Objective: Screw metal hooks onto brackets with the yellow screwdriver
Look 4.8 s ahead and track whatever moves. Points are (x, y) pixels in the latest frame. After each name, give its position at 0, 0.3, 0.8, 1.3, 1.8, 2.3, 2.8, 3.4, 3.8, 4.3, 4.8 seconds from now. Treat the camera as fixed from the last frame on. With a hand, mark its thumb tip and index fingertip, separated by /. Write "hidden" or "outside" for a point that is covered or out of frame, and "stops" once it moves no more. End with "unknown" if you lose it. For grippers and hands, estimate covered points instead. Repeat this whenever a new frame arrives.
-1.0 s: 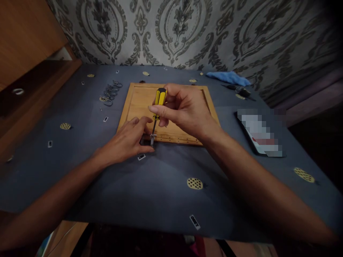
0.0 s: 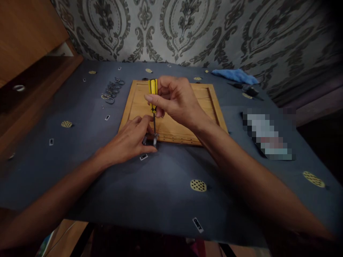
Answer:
yellow and black screwdriver: (154, 95) (156, 94) (163, 99) (159, 100) (159, 99) (155, 101) (148, 97) (161, 96) (160, 97) (162, 106) (164, 106)
right hand: (134, 98)/(157, 100) (136, 99)/(160, 100) (144, 103)/(168, 104) (140, 106)/(162, 108) (138, 99)/(167, 102) (141, 105)/(156, 108) (131, 102)/(152, 106) (145, 94)/(167, 103) (144, 99)/(168, 105) (144, 119)/(156, 106) (147, 117)/(159, 106)

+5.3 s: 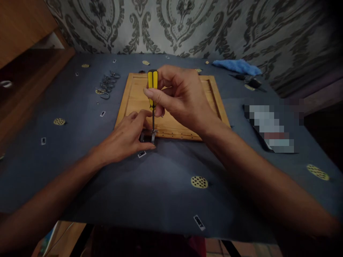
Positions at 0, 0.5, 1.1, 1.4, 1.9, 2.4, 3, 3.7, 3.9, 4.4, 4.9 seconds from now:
yellow and black screwdriver: (153, 87) (166, 77) (162, 88) (162, 89) (159, 95) (157, 94) (151, 88) (156, 95) (159, 96) (153, 93) (148, 85)
right hand: (129, 91)/(161, 95) (141, 73)/(180, 89) (139, 90)/(172, 96) (139, 94)/(172, 97) (142, 107)/(159, 101) (136, 107)/(157, 99) (127, 87)/(160, 96) (139, 102)/(157, 98) (135, 101)/(160, 98) (130, 97)/(158, 101) (128, 82)/(155, 94)

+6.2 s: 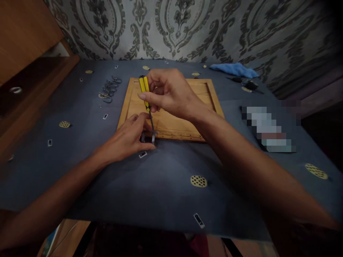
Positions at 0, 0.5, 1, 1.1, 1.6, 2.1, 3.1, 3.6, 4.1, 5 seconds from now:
yellow and black screwdriver: (145, 91) (172, 94) (167, 98) (162, 100) (147, 97) (145, 92) (147, 96) (153, 97) (156, 106) (157, 102)
right hand: (129, 98)/(151, 95) (154, 97)/(179, 100) (150, 100)/(172, 101) (146, 104)/(168, 104) (131, 102)/(152, 107) (135, 98)/(151, 101) (135, 103)/(152, 102) (144, 105)/(157, 102) (145, 112)/(163, 105) (144, 110)/(157, 109)

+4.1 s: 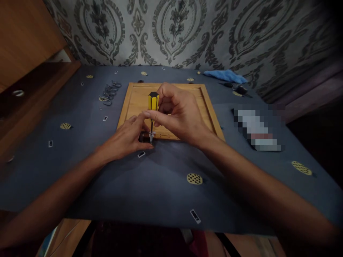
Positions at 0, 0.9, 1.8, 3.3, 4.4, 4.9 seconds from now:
yellow and black screwdriver: (153, 108) (155, 104) (148, 95) (159, 93) (157, 111) (143, 100)
left hand: (153, 145)/(150, 130) (153, 146)/(151, 127) (152, 147)/(152, 124) (152, 146)/(153, 118) (151, 145)/(153, 126) (154, 146)/(151, 120)
right hand: (143, 113)/(160, 107) (143, 111)/(155, 110) (129, 96)/(151, 101) (141, 95)/(167, 100) (140, 122)/(156, 119) (126, 104)/(154, 109)

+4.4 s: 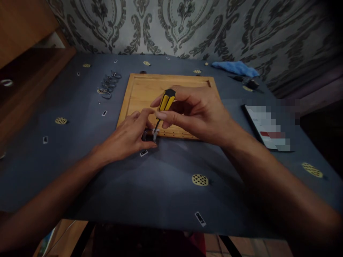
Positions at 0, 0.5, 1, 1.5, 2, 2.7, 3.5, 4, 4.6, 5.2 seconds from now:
yellow and black screwdriver: (165, 106) (148, 93) (162, 91) (171, 97) (158, 96) (145, 94) (171, 95) (165, 102) (156, 100) (157, 92)
left hand: (154, 143)/(157, 122) (157, 144)/(155, 116) (156, 145)/(155, 115) (155, 145)/(157, 115) (155, 143)/(155, 125) (157, 144)/(150, 124) (155, 144)/(156, 117) (157, 144)/(156, 124) (156, 144)/(156, 123) (156, 144)/(155, 119)
right hand: (145, 120)/(163, 116) (128, 98)/(160, 104) (139, 98)/(163, 105) (151, 102)/(169, 111) unknown

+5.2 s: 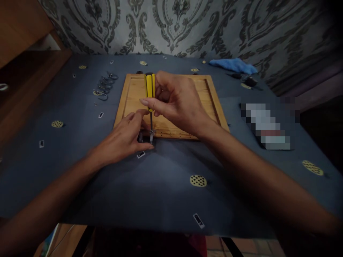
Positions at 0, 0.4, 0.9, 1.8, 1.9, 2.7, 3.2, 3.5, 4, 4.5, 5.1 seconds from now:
yellow and black screwdriver: (151, 93) (160, 93) (168, 98) (156, 106) (150, 105) (151, 97) (148, 91) (151, 98) (150, 92) (157, 100) (165, 96)
right hand: (135, 99)/(158, 99) (137, 97)/(167, 100) (146, 104)/(175, 106) (143, 115)/(158, 119) (138, 112)/(154, 117) (136, 102)/(157, 108) (130, 94)/(153, 103) (135, 99)/(153, 106) (132, 97)/(155, 104) (139, 108)/(157, 109) (143, 103)/(167, 106)

